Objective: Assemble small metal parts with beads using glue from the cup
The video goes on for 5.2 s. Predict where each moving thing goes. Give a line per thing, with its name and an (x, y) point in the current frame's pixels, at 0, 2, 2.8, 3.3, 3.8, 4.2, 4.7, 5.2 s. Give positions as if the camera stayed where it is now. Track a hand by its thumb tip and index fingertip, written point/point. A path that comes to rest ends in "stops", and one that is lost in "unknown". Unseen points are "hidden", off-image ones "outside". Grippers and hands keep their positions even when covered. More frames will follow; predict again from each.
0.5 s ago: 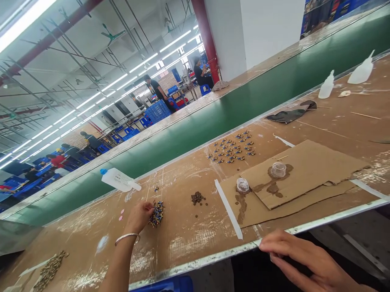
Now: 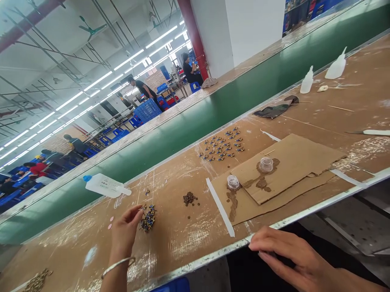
small gold metal part with blue bead: (144, 208) (207, 229) (210, 235) (212, 239) (217, 238) (220, 240) (219, 239) (201, 205)
thin glue applicator stick: (247, 241) hidden hidden (217, 229) hidden hidden hidden hidden
left hand: (145, 211)/(144, 208) (207, 235)/(201, 233) unknown

